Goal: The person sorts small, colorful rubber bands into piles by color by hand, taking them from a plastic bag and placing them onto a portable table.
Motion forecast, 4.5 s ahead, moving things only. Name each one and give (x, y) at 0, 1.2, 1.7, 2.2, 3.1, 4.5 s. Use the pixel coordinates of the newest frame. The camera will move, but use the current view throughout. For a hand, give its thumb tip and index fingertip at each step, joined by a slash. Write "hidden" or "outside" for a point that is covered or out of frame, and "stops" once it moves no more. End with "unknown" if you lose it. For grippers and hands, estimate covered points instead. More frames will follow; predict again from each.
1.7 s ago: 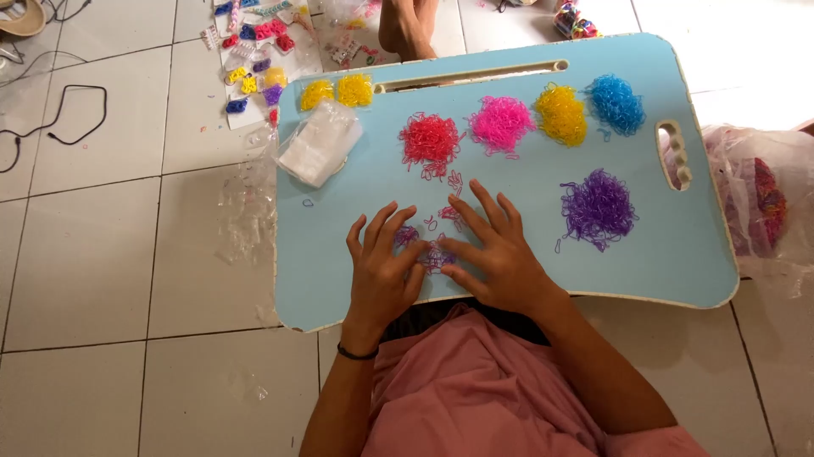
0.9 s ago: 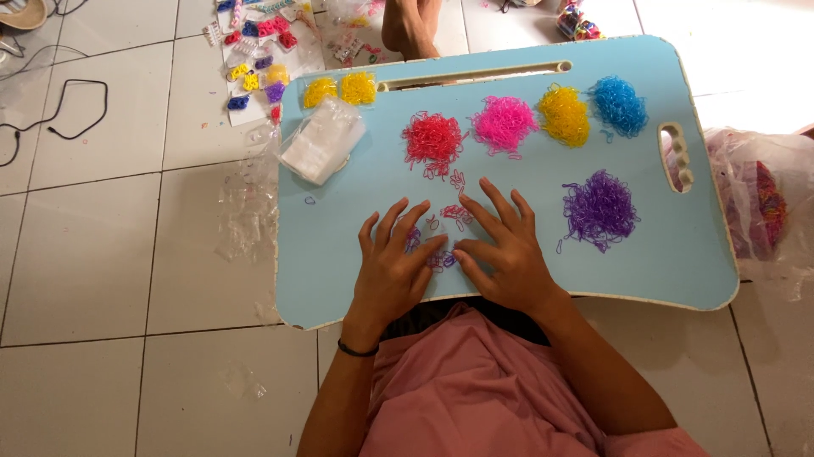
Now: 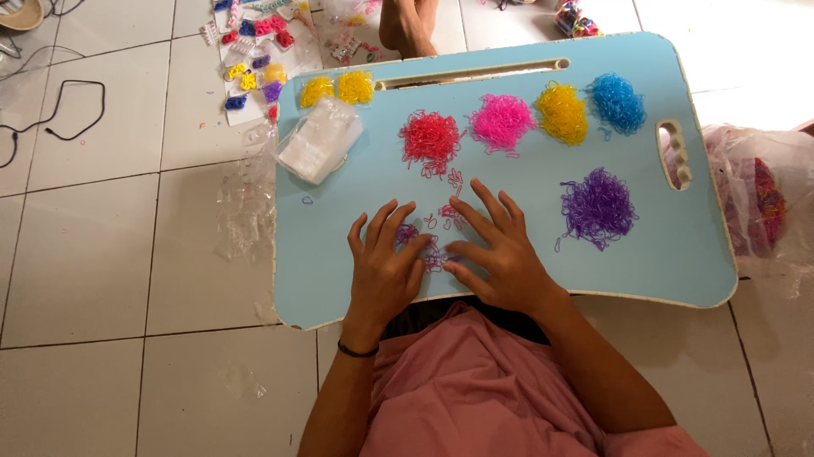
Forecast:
left hand: (416, 248)/(430, 240) (424, 258)/(434, 260) (422, 256)/(431, 253) (418, 251)/(429, 246) (422, 270)/(435, 274) (411, 256)/(431, 253)
right hand: (441, 264)/(446, 253) (441, 267)/(440, 252) (446, 259)/(451, 251) (449, 252)/(444, 236) (456, 258)/(444, 257) (452, 268)/(438, 261)

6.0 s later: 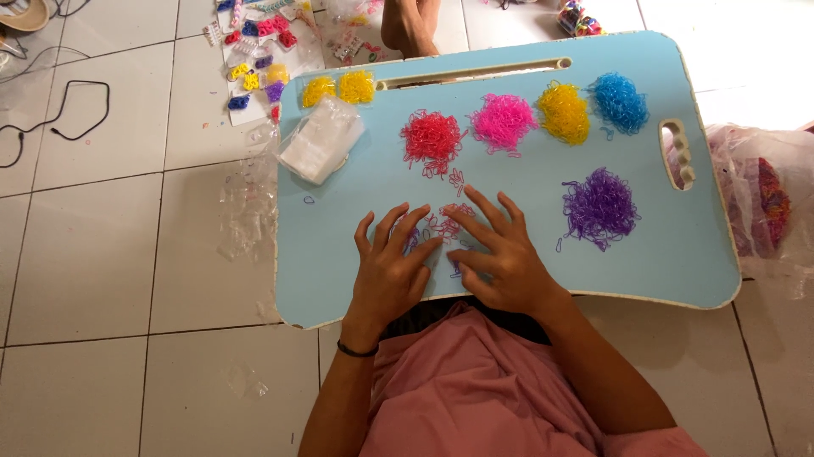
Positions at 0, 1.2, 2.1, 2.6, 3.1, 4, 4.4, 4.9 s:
small bunch of red rubber bands: (453, 220) (453, 220) (450, 213) (438, 204) (427, 177) (429, 167) stops
small bunch of purple rubber bands: (415, 235) (405, 230) hidden hidden (401, 245) stops
left hand: (420, 256)/(440, 243) (421, 244)/(429, 222) (432, 254)/(440, 231) (424, 250)/(432, 225) (399, 243)/(407, 216) (377, 238)/(388, 224) (401, 237)/(402, 216) (382, 242)/(393, 239)
right hand: (460, 261)/(448, 262) (459, 254)/(439, 242) (491, 234)/(464, 223) (468, 206)/(434, 200) (442, 187)/(412, 189) (441, 193)/(410, 200) (423, 183)/(391, 183) (431, 160)/(400, 166)

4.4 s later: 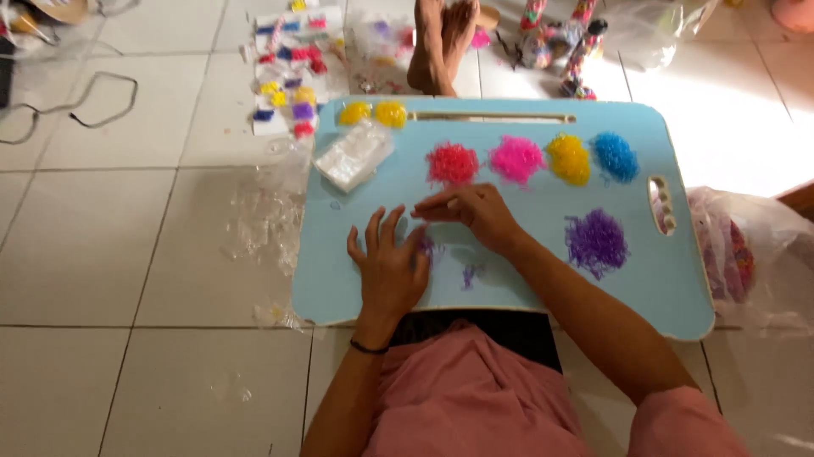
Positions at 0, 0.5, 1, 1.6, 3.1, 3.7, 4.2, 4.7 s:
left hand: (420, 249)/(423, 230) (403, 252)/(412, 250) (399, 253)/(409, 250) (396, 257)/(408, 243) (450, 265)/(458, 251) (433, 259)/(447, 244) (433, 264)/(455, 243) (425, 261)/(442, 257)
right hand: (449, 202)/(419, 199) (454, 184)/(425, 187) (475, 157)/(444, 154) (468, 163)/(451, 172) (468, 264)/(457, 241) (463, 281)/(456, 255) (458, 282)/(458, 259) (454, 283)/(451, 256)

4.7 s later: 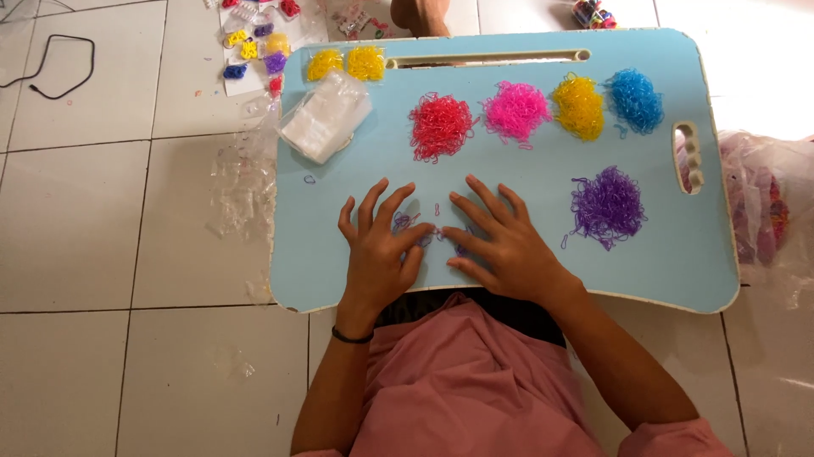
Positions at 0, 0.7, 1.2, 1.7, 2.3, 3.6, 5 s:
small bunch of purple rubber bands: (463, 245) (463, 245) (463, 245) (463, 245) (469, 240) (547, 213) hidden
left hand: (411, 239)/(431, 233) (433, 249)/(464, 227) (396, 232)/(412, 223) (401, 235)/(424, 224) (375, 235)/(394, 212) (375, 239)/(386, 204) (387, 240)/(405, 220)
right hand: (444, 262)/(440, 233) (469, 240)/(465, 234) (452, 260)/(449, 244) (446, 266)/(451, 247) (433, 287)/(424, 250) (463, 236)/(496, 186) (408, 256)/(414, 217)

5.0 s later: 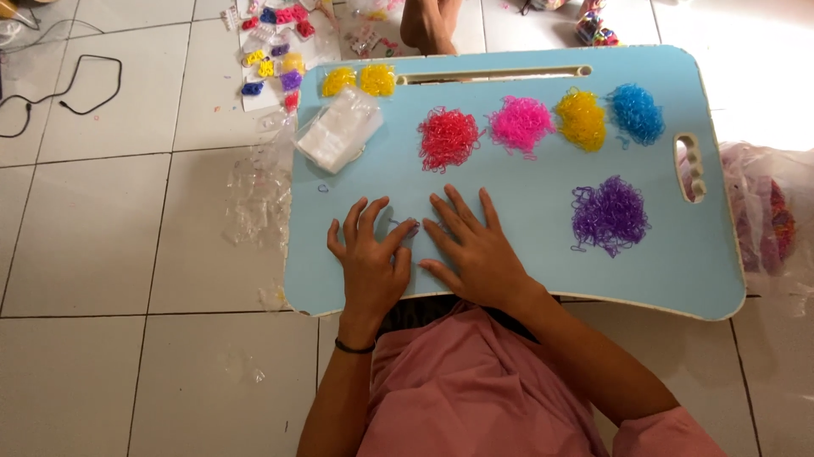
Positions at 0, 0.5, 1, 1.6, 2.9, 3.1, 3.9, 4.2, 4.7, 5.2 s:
left hand: (395, 245)/(413, 226) (401, 247)/(420, 223) (397, 245)/(415, 222) (403, 244)/(415, 216) (393, 238)/(406, 217) (384, 239)/(398, 231) (385, 218)/(384, 220) (388, 219)/(393, 240) (402, 227)/(413, 215) (393, 235)/(399, 209)
right hand: (416, 261)/(422, 223) (420, 257)/(425, 229) (419, 260)/(423, 227) (414, 262)/(419, 216) (417, 264)/(426, 230) (412, 265)/(420, 227) (411, 271)/(419, 228) (408, 271)/(414, 224) (408, 280)/(409, 233) (418, 267)/(424, 237)

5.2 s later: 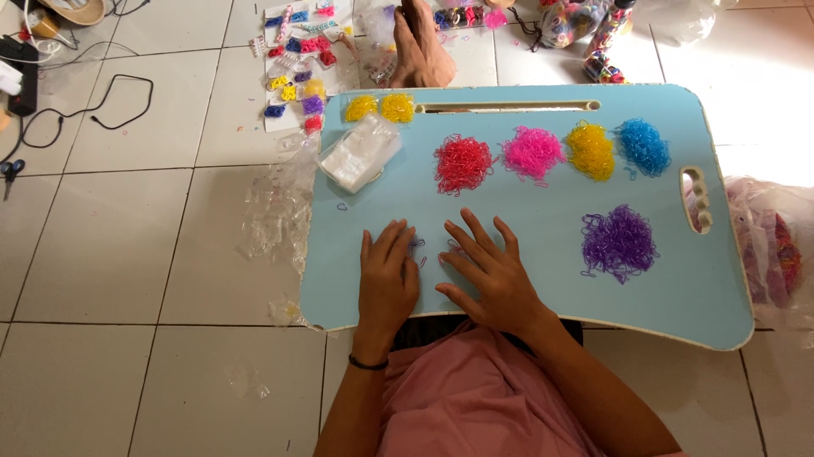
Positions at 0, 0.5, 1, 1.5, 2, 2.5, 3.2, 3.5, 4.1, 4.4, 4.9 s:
small bunch of purple rubber bands: (416, 245) (416, 245) (415, 248) (415, 251) (586, 222) (636, 215) hidden hidden hidden hidden hidden
left hand: (408, 255)/(414, 230) (380, 241)/(378, 211) (403, 257)/(426, 246) (402, 255)/(411, 254) (566, 227)/(581, 227) (613, 210)/(629, 220) (420, 254)/(420, 250) (467, 215)/(463, 213) (547, 209)/(570, 199) (418, 290)/(408, 251) (498, 263)/(479, 215)
right hand: (432, 286)/(438, 257) (436, 280)/(443, 253) (439, 281)/(444, 254) (440, 279)/(447, 258) (451, 263)/(455, 253) (458, 262)/(463, 242) (465, 259)/(466, 248) (466, 257)/(469, 246) (472, 250)/(474, 242) (486, 248)/(483, 226) (503, 243)/(498, 217)

